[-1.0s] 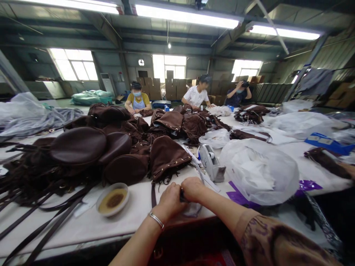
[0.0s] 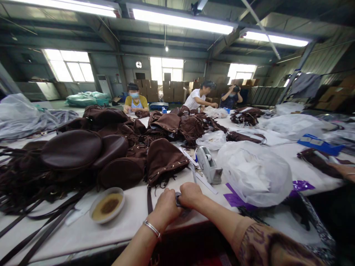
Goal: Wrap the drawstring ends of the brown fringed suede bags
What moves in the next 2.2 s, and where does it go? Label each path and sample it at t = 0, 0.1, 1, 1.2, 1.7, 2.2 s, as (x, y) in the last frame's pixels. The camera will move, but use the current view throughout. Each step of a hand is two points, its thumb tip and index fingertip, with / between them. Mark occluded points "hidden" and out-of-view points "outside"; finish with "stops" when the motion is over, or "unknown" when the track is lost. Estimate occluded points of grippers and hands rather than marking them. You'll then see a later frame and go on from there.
left hand: (182, 207)/(177, 200) (182, 207)/(177, 201) (181, 222)/(181, 204) (185, 219)/(182, 203) (181, 216)/(184, 207) (177, 215)/(177, 214)
right hand: (182, 197)/(183, 193) (182, 196)/(184, 193) (179, 198)/(183, 196) (181, 196)/(184, 195) (180, 197)/(183, 198) (191, 207)/(192, 206)

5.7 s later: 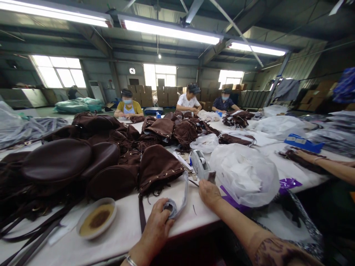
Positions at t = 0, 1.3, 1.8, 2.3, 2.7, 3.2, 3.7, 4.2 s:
coiled bag strap in translucent wrapping: (170, 209) (170, 209) (169, 208) (171, 198) (175, 202) (180, 201) (180, 206) (172, 203)
short strip of tan tape: hidden hidden (191, 182) (186, 205) (184, 206) (184, 204) (183, 215) (184, 219)
left hand: (171, 219)/(171, 221) (170, 219)/(171, 220) (170, 219)/(171, 219) (168, 192)/(170, 196) (173, 195)/(174, 197) (183, 199)/(181, 205) (183, 207)/(183, 215) (175, 200)/(171, 210)
right hand: (203, 187)/(200, 188) (200, 177)/(196, 171) (196, 189)/(195, 190) (193, 208)/(194, 216) (191, 210)/(191, 219) (183, 204)/(186, 214) (186, 204)/(184, 204) (186, 236)/(179, 210)

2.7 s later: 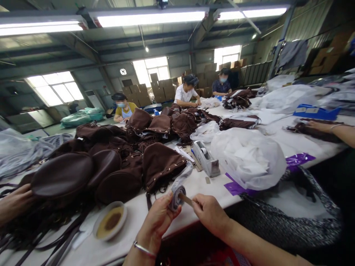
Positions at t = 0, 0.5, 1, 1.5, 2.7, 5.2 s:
coiled bag strap in translucent wrapping: (177, 197) (182, 196) (182, 201) (174, 200) (184, 210) (181, 220)
short strip of tan tape: (187, 200) (186, 199) (186, 210) (187, 214) hidden hidden
left hand: (174, 191)/(176, 193) (183, 195)/(184, 200) (185, 202)/(186, 210) (176, 197)/(174, 207) (192, 218)/(192, 217) (195, 227)/(191, 232)
right hand: (195, 203)/(196, 211) (186, 199)/(190, 208) (187, 199)/(187, 199) (192, 229)/(181, 206) unknown

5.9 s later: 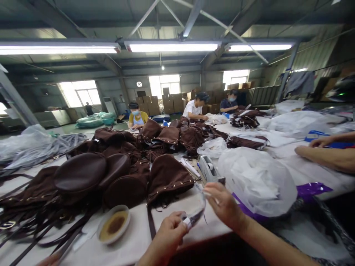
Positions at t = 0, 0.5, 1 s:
coiled bag strap in translucent wrapping: (188, 222) (187, 228) (190, 230)
left hand: (190, 226)/(189, 235) (189, 239)/(188, 241) (191, 238)/(189, 237)
right hand: (208, 194)/(204, 193) (216, 171)/(218, 181) (222, 178)/(222, 182)

